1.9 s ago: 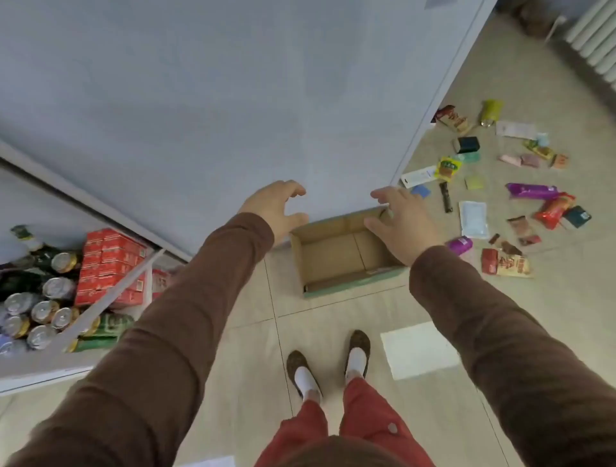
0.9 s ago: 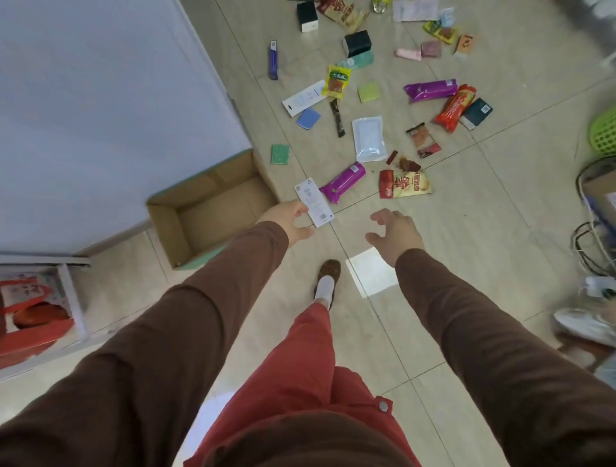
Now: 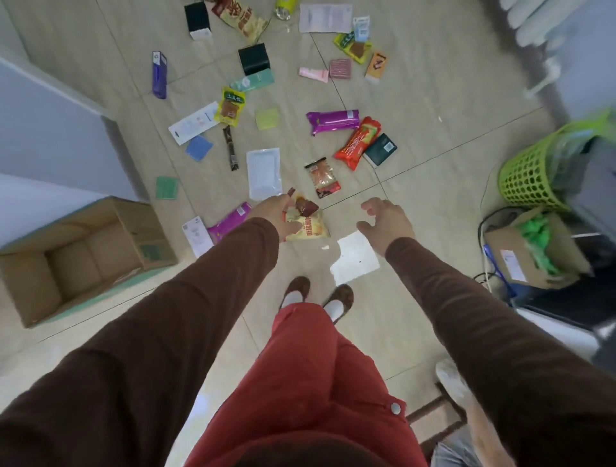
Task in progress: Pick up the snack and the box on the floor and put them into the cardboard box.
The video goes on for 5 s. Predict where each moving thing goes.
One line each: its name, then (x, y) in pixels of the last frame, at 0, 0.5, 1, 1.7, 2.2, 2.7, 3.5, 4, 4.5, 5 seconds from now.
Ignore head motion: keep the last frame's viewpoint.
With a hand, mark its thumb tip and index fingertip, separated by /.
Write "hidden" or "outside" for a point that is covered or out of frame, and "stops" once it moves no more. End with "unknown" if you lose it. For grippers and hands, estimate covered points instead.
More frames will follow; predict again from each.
red snack pack: (358, 143) (358, 143) (358, 143) (356, 153) (322, 174) (324, 179) (280, 230) (213, 296) (133, 305) (88, 309)
dark green tissue pack: (380, 150) (380, 150) (380, 150) (379, 161) (334, 137) (336, 147) (299, 192) (230, 255) (156, 264) (107, 273)
purple snack pack: (333, 121) (333, 121) (333, 121) (333, 121) (333, 121) (324, 126) (278, 166) (200, 235) (127, 241) (87, 246)
small clear snack packet: (322, 177) (322, 177) (322, 177) (322, 177) (322, 177) (312, 180) (266, 244) (192, 316) (109, 325) (62, 323)
left hand: (300, 224)/(291, 206) (360, 141)/(349, 134) (370, 138)/(361, 134) (363, 159)/(346, 151) (333, 168)/(316, 174) (335, 170)/(323, 176) (289, 215)/(276, 227) (200, 298)/(191, 309) (95, 312)/(90, 321) (25, 329)/(21, 334)
right hand: (362, 222)/(364, 208) (404, 132)/(402, 123) (400, 127)/(393, 123) (385, 161)/(379, 146) (339, 136)/(338, 126) (334, 146)/(338, 140) (295, 190)/(297, 187) (211, 272)/(215, 266) (106, 285)/(123, 273) (34, 305)/(57, 292)

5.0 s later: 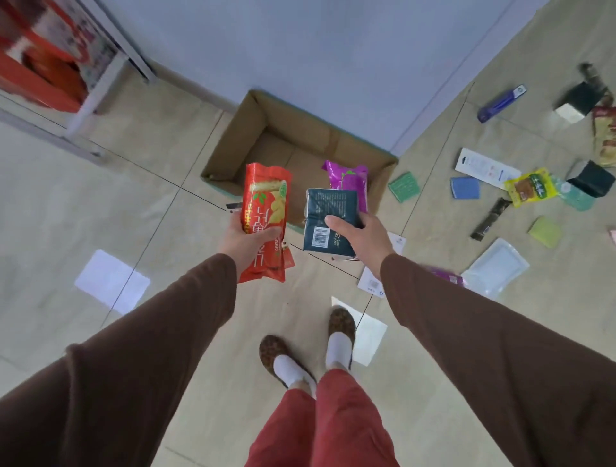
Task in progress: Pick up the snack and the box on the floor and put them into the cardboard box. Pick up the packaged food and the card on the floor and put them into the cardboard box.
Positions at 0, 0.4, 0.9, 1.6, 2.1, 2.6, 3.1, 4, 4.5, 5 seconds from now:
red snack pack: (265, 221) (276, 178) (292, 175) stops
dark green tissue pack: (331, 221) (323, 202) (311, 187) (311, 187) (311, 187) (311, 187) hidden hidden hidden hidden
purple snack pack: (347, 183) (347, 171) (329, 192) (329, 192) (329, 192) (329, 192) hidden hidden hidden hidden
small clear snack packet: (236, 210) (252, 152) (269, 169) (269, 169) (269, 169) (269, 169) hidden hidden hidden hidden
left hand: (279, 223)/(252, 213) (287, 165)/(261, 145) (286, 172)/(283, 163) (370, 248)/(373, 239) (527, 406)/(527, 387) outside outside outside outside outside
right hand: (327, 219)/(332, 219) (312, 177)/(325, 183) (326, 189)/(327, 192) (411, 286)/(415, 278) (562, 455)/(563, 437) outside outside outside outside outside

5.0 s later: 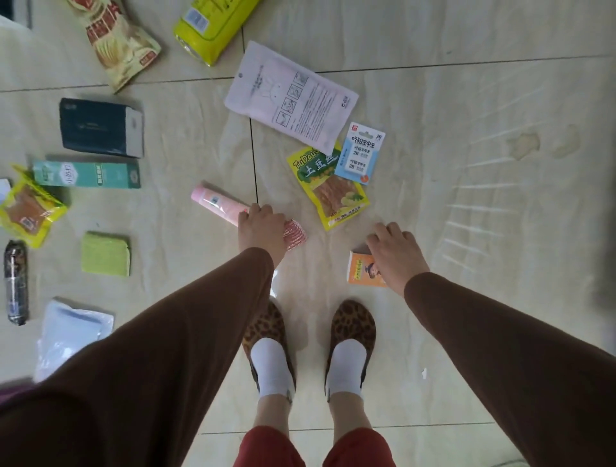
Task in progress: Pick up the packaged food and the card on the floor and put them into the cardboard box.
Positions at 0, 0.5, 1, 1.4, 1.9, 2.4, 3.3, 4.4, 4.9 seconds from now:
pink striped cloth pad: (290, 234) (310, 215) (326, 189) (323, 194) (232, 205) (238, 197) outside outside outside
small orange box: (368, 270) (366, 274) (355, 154) (350, 151) (283, 105) (280, 119) (41, 449) outside outside
flat yellow snack packet: (328, 186) (328, 186) (328, 186) (323, 189) (234, 203) (246, 195) (102, 420) outside outside
small blue and white card: (360, 152) (360, 152) (360, 152) (374, 145) (328, 146) (283, 146) outside outside outside
pale pink flat pouch: (292, 96) (292, 96) (292, 96) (292, 96) (267, 87) (287, 98) (138, 307) outside outside
pink tube: (220, 204) (220, 204) (220, 204) (220, 204) (214, 199) (209, 195) hidden hidden hidden
left hand: (285, 234)/(278, 224) (316, 214)/(308, 210) (331, 180)/(312, 183) (327, 190)/(318, 187) (232, 202)/(228, 208) (230, 192)/(230, 197) outside outside outside
right hand: (378, 260)/(376, 244) (362, 278)/(376, 271) (343, 144)/(363, 157) (339, 143)/(353, 153) (273, 105)/(288, 99) (268, 124)/(297, 117) outside/(49, 426) outside outside

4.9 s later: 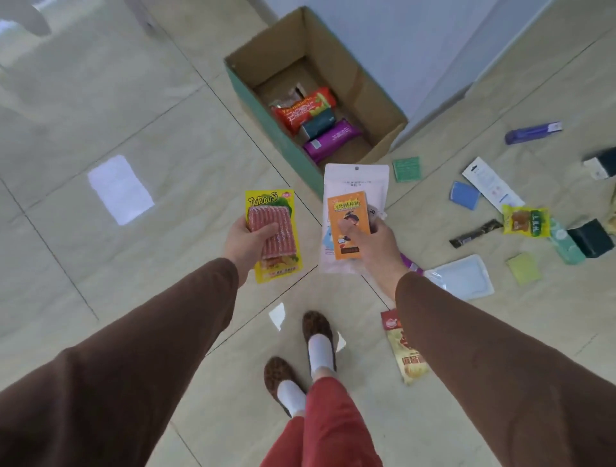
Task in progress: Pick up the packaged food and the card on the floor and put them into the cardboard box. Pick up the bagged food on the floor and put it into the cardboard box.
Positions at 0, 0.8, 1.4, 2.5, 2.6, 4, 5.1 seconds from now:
pink striped cloth pad: (270, 231) (290, 102) (312, 121) (306, 122) stops
small orange box: (349, 225) (340, 88) (333, 116) hidden hidden hidden hidden
flat yellow snack packet: (272, 235) (291, 96) (304, 102) stops
small blue and white card: (328, 241) (337, 186) (342, 156) stops
pale pink flat pouch: (355, 216) (352, 125) (344, 149) stops
left hand: (276, 227)/(271, 223) (299, 53)/(297, 48) (306, 76)/(312, 75) (500, 382)/(510, 361) (522, 389)/(531, 367) outside outside/(615, 201)
right hand: (339, 221)/(345, 218) (335, 76)/(349, 92) (338, 122)/(348, 123) (527, 438)/(536, 428) (554, 447)/(562, 435) outside outside

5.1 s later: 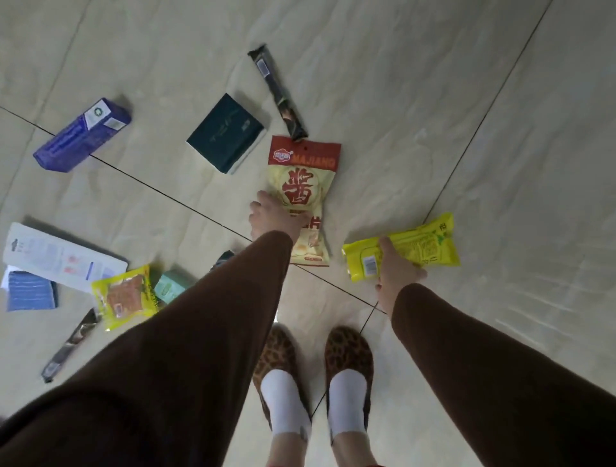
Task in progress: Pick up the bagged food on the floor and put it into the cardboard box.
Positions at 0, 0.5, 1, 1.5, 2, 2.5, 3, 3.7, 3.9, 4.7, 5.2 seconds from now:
cream and red chip bag: (302, 199) (224, 154) (229, 138) (224, 170) (98, 282) outside outside outside outside outside outside
long yellow chip pack: (400, 249) (335, 148) (271, 102) (293, 138) (217, 195) outside outside outside outside outside outside
dark green tissue pack with white end: (225, 133) (235, 139) (245, 145) (254, 151) (118, 241) outside outside outside outside hidden hidden
left hand: (308, 214)/(269, 199) (229, 158)/(220, 162) (246, 141)/(206, 126) (237, 165)/(229, 162) (51, 298)/(46, 283) outside outside outside outside outside outside
right hand: (380, 233)/(401, 262) (309, 149)/(335, 148) (250, 119)/(283, 95) (274, 150)/(298, 139) (135, 252)/(178, 213) outside outside outside outside outside outside

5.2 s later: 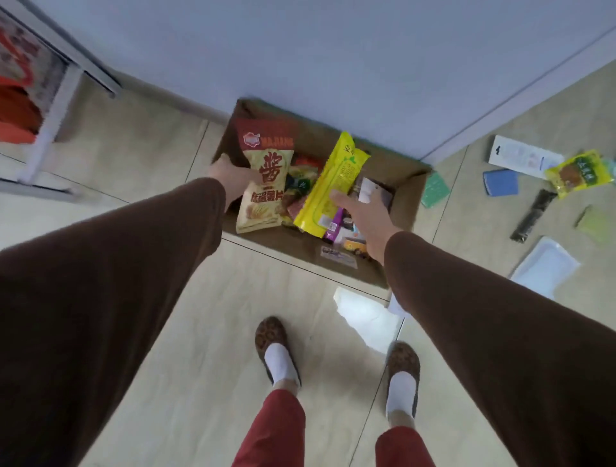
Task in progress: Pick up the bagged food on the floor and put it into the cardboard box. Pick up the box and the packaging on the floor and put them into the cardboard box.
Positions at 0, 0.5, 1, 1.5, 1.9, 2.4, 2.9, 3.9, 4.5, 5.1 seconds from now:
cream and red chip bag: (264, 174) (280, 184) (280, 184) (280, 184) (280, 184) hidden hidden hidden hidden hidden
long yellow chip pack: (331, 186) (327, 200) (327, 200) (327, 200) (327, 200) hidden hidden hidden hidden hidden
dark green tissue pack: outside outside outside outside outside outside outside outside outside (581, 189)
puffy yellow snack packet: (578, 173) (578, 173) (578, 173) (578, 173) (578, 173) (578, 173) (578, 173) (578, 173) (578, 173) (563, 179)
left hand: (268, 179)/(241, 165) (337, 229)/(328, 198) (535, 376)/(532, 341) outside outside outside outside outside outside outside/(599, 217)
right hand: (327, 190)/(368, 187) (393, 248)/(401, 237) (605, 410)/(599, 384) outside outside outside outside outside outside (583, 194)/(572, 182)

